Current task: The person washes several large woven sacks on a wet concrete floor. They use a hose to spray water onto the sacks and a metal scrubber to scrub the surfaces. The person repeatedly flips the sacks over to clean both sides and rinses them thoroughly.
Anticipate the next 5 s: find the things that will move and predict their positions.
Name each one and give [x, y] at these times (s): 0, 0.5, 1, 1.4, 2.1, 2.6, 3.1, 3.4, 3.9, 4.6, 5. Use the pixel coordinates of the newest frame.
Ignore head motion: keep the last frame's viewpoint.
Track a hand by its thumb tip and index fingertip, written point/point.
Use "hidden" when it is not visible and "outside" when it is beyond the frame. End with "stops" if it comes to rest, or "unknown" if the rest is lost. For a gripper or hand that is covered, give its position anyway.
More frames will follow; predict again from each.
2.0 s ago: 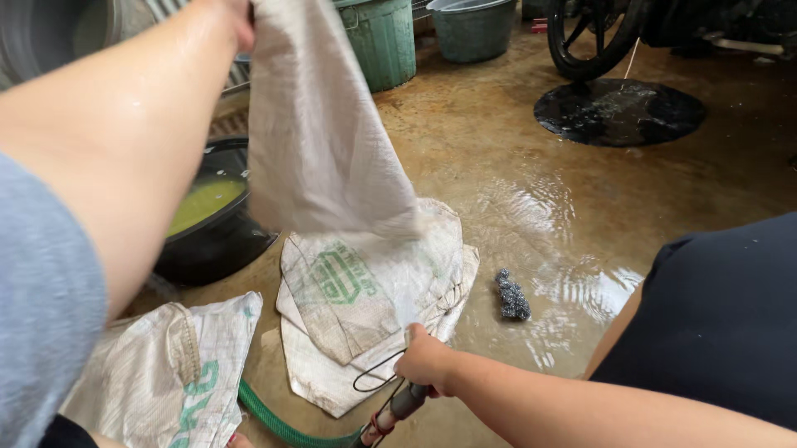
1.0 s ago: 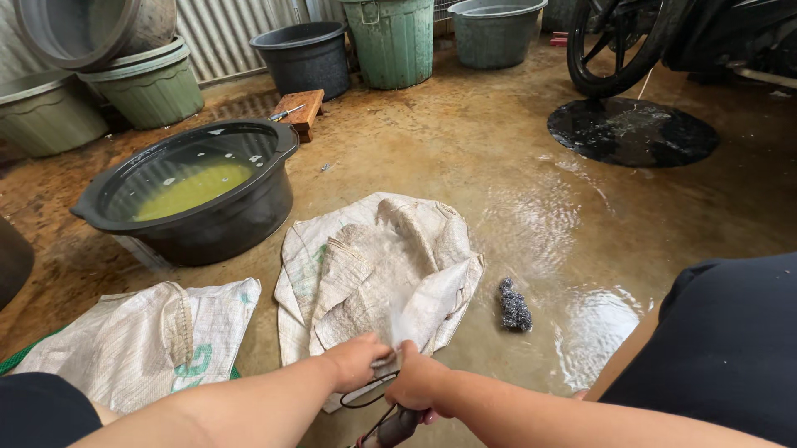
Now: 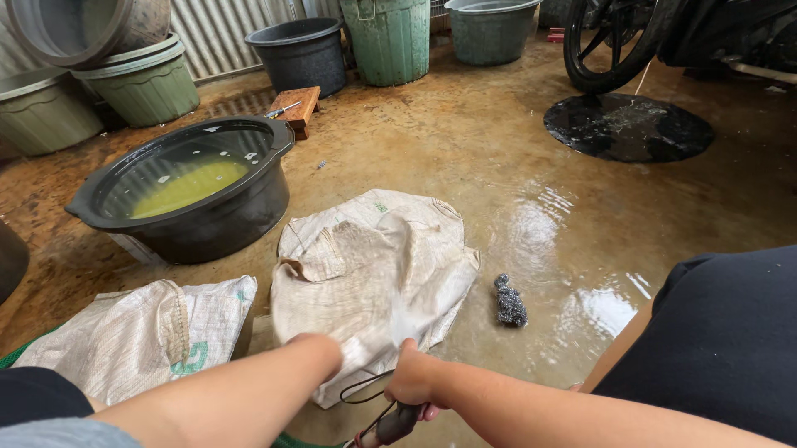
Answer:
plain white woven sack: [367, 292] [360, 300] [365, 296] [360, 291] [227, 213] [162, 367] stops
green hose with gray nozzle: [398, 422] [400, 428] [391, 435] [390, 430] [394, 423] [389, 418] [430, 363] [463, 346] [475, 355] stops
steel wool scrubber: [509, 302] [509, 302] [509, 302] [509, 302] [509, 302] [509, 302] [509, 302] [509, 302] [509, 302] [367, 276] [327, 277]
left hand: [316, 374]/[323, 369] [342, 407]/[340, 380] [359, 387]/[380, 381] [413, 349]/[415, 350] [132, 122]/[143, 123] outside [301, 354]/[304, 337] [357, 367]/[349, 351] [342, 342]/[320, 344] [327, 327]/[307, 317] [322, 325]/[307, 315]
right hand: [393, 392]/[416, 364] [394, 408]/[409, 401] [380, 408]/[412, 377] [371, 408]/[402, 360] [381, 395]/[402, 365] [374, 391]/[386, 338] [411, 340]/[414, 300] [444, 324]/[454, 303] [457, 327]/[457, 324] [383, 296]/[379, 287] [346, 300]/[339, 289]

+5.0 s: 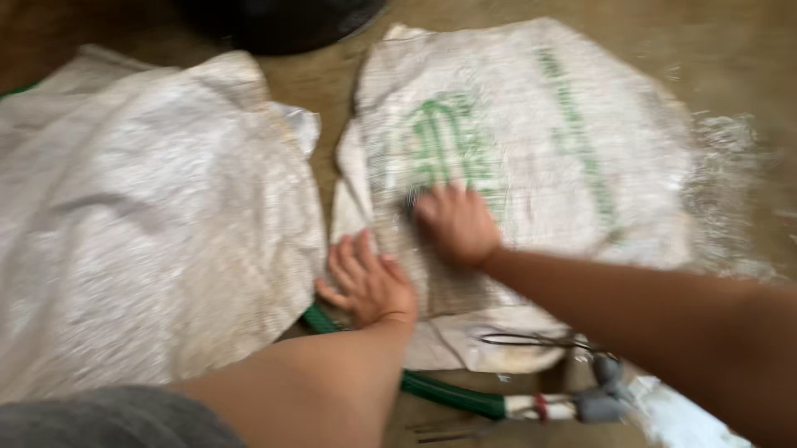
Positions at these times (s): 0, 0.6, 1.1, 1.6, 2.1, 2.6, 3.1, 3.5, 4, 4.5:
steel wool scrubber: [421, 205] [391, 216] [387, 214] [464, 115] [660, 157] [518, 180] [418, 118] [608, 55] [328, 85] [552, 26]
right hand: [428, 222]/[421, 199] [399, 238]/[397, 218] [388, 238]/[396, 221] [483, 118]/[479, 140] [655, 164]/[678, 176] [530, 191]/[537, 184] [424, 139]/[425, 144] [564, 46]/[580, 62] [341, 88]/[349, 81] [514, 28]/[532, 35]

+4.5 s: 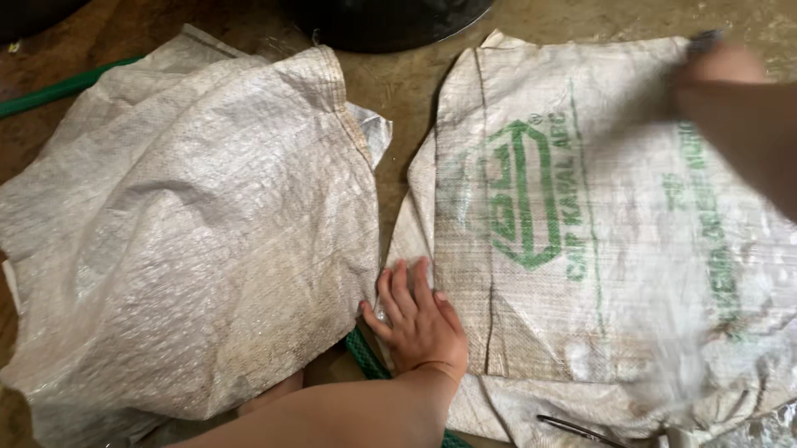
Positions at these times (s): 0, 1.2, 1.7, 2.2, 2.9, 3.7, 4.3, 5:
white woven sack with green logo: [616, 205] [616, 205] [616, 205] [616, 205] [616, 205] [616, 205] [602, 243] [751, 414]
green hose with gray nozzle: [676, 439] [676, 439] [676, 439] [676, 439] [676, 439] outside outside outside
steel wool scrubber: [704, 50] [517, 241] outside outside outside outside stops
left hand: [439, 298]/[421, 260] [449, 295]/[436, 261] [451, 297]/[436, 262] [446, 290]/[431, 257] [433, 300]/[419, 264] [438, 366]/[479, 342] [520, 377]/[530, 366] outside
right hand: [647, 47]/[669, 58] [528, 274]/[541, 268] outside outside [793, 329]/outside outside outside outside

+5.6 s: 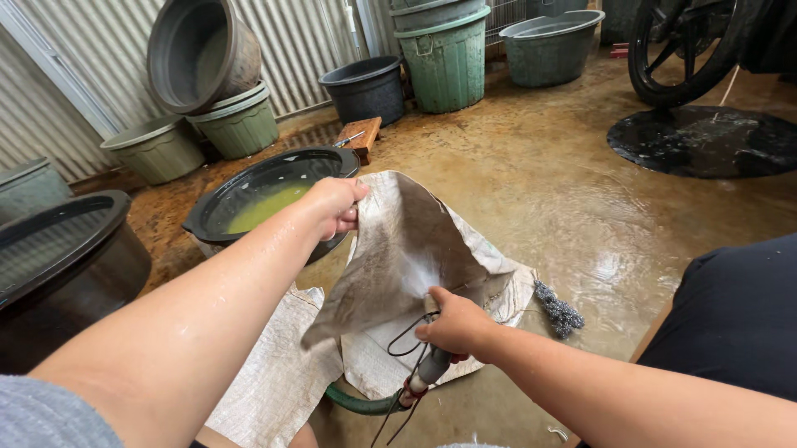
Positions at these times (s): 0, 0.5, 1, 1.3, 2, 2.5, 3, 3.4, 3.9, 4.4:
white woven sack with green logo: [405, 261] [340, 262] [23, 268] [138, 307] [240, 343] stops
plain white woven sack: [479, 268] [479, 268] [479, 268] [479, 268] [398, 257] [411, 240] [422, 264] [420, 248] [376, 265] [343, 260]
green hose with gray nozzle: [433, 366] [443, 370] [451, 387] [458, 392] [460, 411] [459, 412] [452, 403] [444, 402] [475, 417] [335, 394]
left hand: [366, 188]/[374, 191] [268, 161]/[273, 157] [125, 214]/[120, 211] [209, 277]/[203, 274] [437, 373]/[432, 352] [449, 370]/[434, 339] [429, 320]/[425, 321] [432, 301]/[423, 291] [363, 224]/[366, 233] [344, 191]/[347, 197]
right hand: [422, 333]/[433, 288] [435, 339]/[442, 299] [445, 358]/[450, 323] [454, 366]/[456, 331] [458, 388]/[474, 365] [450, 392]/[471, 361] [455, 383]/[463, 343] [442, 377]/[446, 337] [467, 396]/[463, 392] [408, 253]/[436, 226]

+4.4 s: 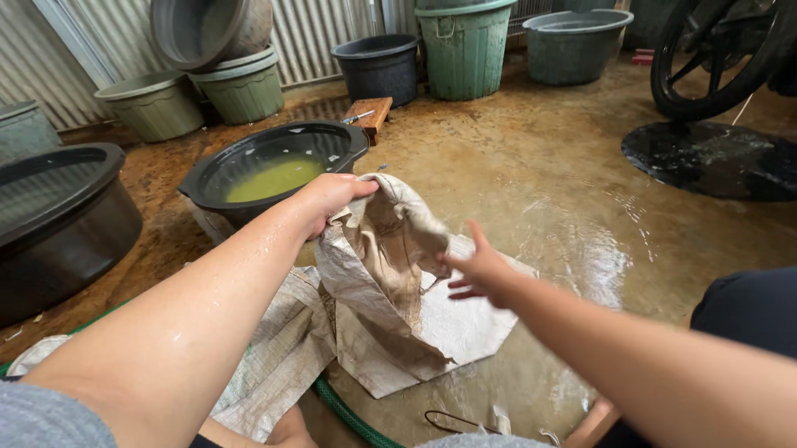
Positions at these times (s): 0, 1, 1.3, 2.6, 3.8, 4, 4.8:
plain white woven sack: [380, 268] [380, 244] [403, 220] [417, 105] [452, 294] stops
green hose with gray nozzle: [498, 426] [498, 426] [498, 426] [498, 426] outside [529, 440] [487, 374]
steel wool scrubber: [572, 318] [572, 318] [572, 318] [572, 318] [582, 316] [583, 322] [518, 303]
left hand: [376, 184]/[378, 190] [358, 98]/[356, 104] [365, 64]/[354, 69] [345, 38]/[346, 34] outside [489, 419]/[475, 430] [417, 372]/[392, 332]
right hand: [438, 256]/[468, 229] [384, 275]/[401, 227] [433, 241]/[447, 206] outside [587, 342]/[614, 308] [579, 337]/[596, 317] [517, 307]/[530, 308]

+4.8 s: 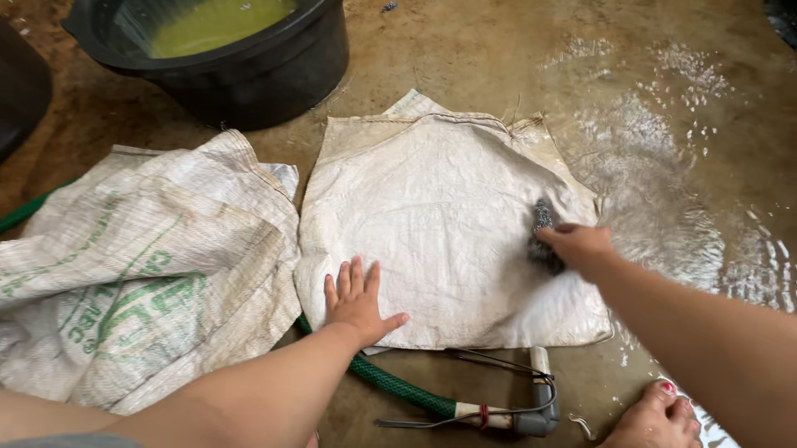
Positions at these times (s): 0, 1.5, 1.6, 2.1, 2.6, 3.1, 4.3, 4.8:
steel wool scrubber: [544, 234] [511, 295] [493, 254] [406, 184] [357, 203] [350, 199] [348, 195] [432, 157]
left hand: [402, 319]/[371, 263] [388, 276]/[368, 257] [386, 270]/[367, 255] stops
right hand: [539, 234]/[553, 232] [517, 260]/[527, 277] [498, 235]/[509, 240] [428, 197]/[421, 186] [380, 206]/[371, 199] [368, 195]/[371, 188] [371, 186]/[367, 178] [466, 172]/[474, 171]

